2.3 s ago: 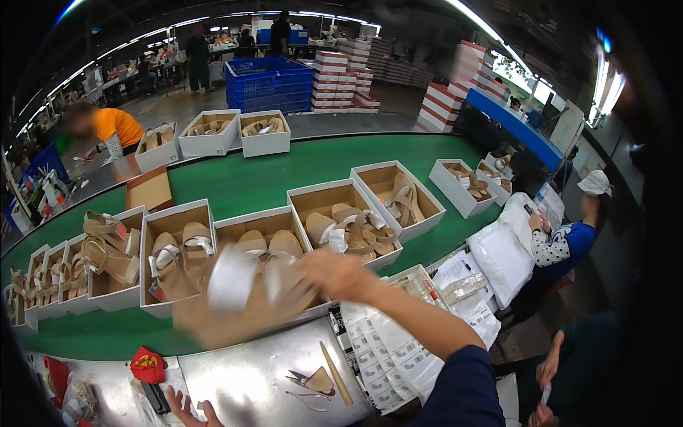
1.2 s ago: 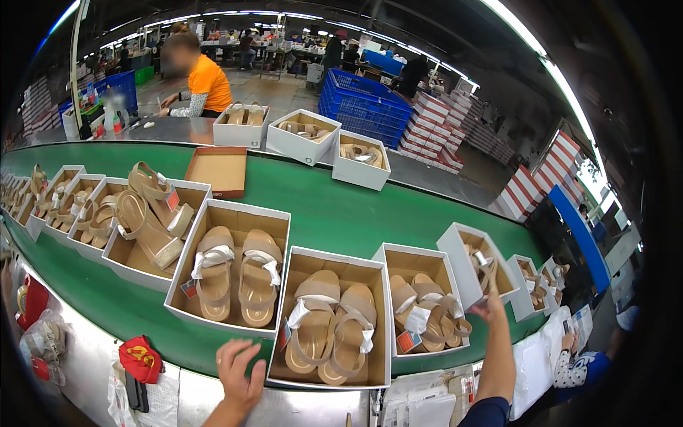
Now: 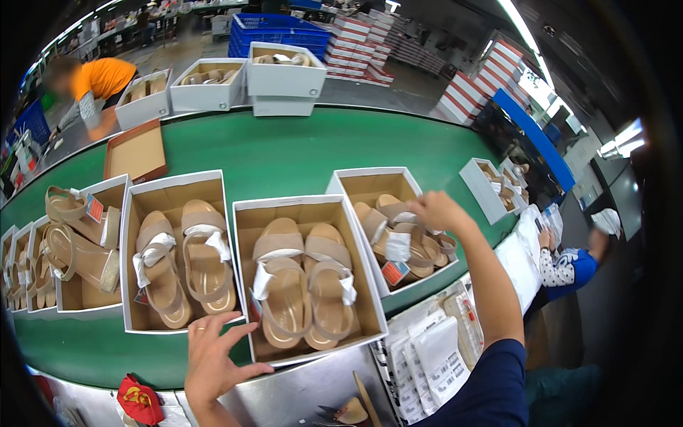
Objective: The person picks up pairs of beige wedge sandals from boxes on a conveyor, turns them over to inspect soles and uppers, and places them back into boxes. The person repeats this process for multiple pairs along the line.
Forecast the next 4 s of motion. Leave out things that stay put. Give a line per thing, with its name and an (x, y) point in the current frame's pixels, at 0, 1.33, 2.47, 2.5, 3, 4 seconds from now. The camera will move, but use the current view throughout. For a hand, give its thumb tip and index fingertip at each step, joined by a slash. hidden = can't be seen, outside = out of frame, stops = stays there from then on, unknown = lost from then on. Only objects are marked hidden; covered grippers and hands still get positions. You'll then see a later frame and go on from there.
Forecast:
beige wedge sandal with orange tag: (384, 243) outside outside outside outside (227, 421)
beige wedge sandal: (416, 230) (276, 418) (268, 419) (268, 419) (268, 419) (276, 407)
white shoebox with sandals: (179, 253) (179, 253) (201, 279) (198, 276) (179, 275) (137, 305)
open white shoebox: (306, 278) (306, 278) (318, 270) (316, 267) (290, 230) (241, 280)
left hand: (271, 370)/(252, 329) outside (181, 341)/(161, 327) (185, 335)/(163, 324) (172, 337)/(152, 334) outside
right hand: (408, 205)/(413, 203) outside (376, 273)/(388, 252) (376, 266)/(387, 249) (341, 217)/(350, 219) outside/(288, 423)

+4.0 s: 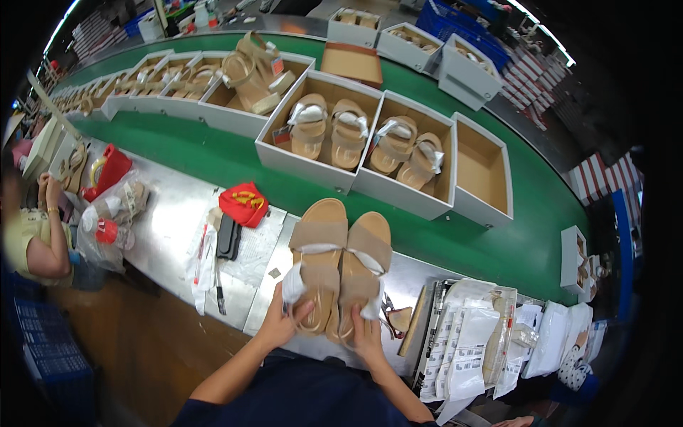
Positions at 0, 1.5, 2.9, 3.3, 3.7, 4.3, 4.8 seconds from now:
beige wedge sandal with orange tag: (316, 265) (308, 308) (311, 300) stops
beige wedge sandal: (364, 275) (411, 324) (392, 314) (394, 309) (393, 307) (398, 303) (400, 308)
left hand: (311, 308)/(301, 284) (259, 312)/(284, 298) (263, 274)/(259, 260) (263, 254)/(263, 249) (317, 289)/(323, 283) (375, 329)/(377, 322) (384, 342)/(387, 332)
right hand: (344, 315)/(356, 299) (422, 345)/(406, 319) (413, 327)/(415, 300) (407, 335)/(416, 306) (399, 329)/(419, 299) (384, 335)/(424, 304) (398, 334)/(413, 303)

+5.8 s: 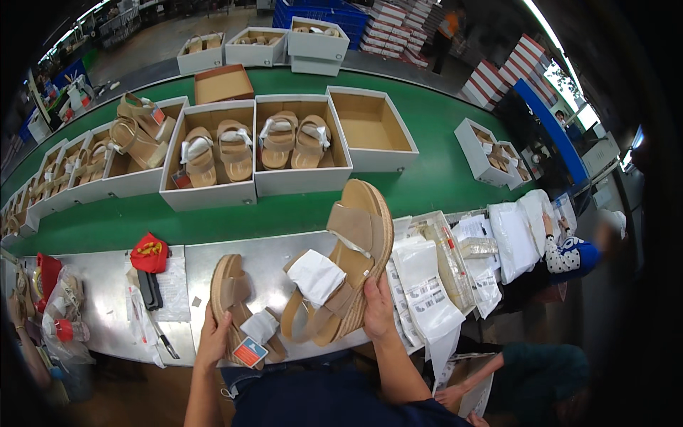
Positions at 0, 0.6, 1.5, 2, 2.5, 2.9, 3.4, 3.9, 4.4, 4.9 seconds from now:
beige wedge sandal with orange tag: (239, 310) (207, 251) (242, 297) (225, 321) (235, 313) (213, 305) (224, 290) (230, 252) (234, 256) (332, 147)
beige wedge sandal: (344, 265) (364, 224) (292, 282) (295, 301) (304, 297) (279, 289) (291, 273) (405, 124) (379, 116) (383, 100)
left hand: (225, 312)/(219, 295) (190, 271)/(192, 253) (213, 316)/(238, 294) (205, 306)/(252, 312) (203, 314)/(228, 297) (200, 320)/(175, 280) (216, 301)/(189, 269) (227, 256)/(206, 241) (236, 264)/(218, 250) (285, 244)/(269, 206)
right hand: (368, 277)/(365, 252) (374, 254)/(374, 237) (320, 294)/(282, 287) (307, 300)/(261, 321) (318, 311)/(294, 300) (299, 311)/(314, 263) (316, 285)/(332, 237) (414, 117)/(425, 119) (366, 108)/(370, 100) (381, 126)/(368, 130)

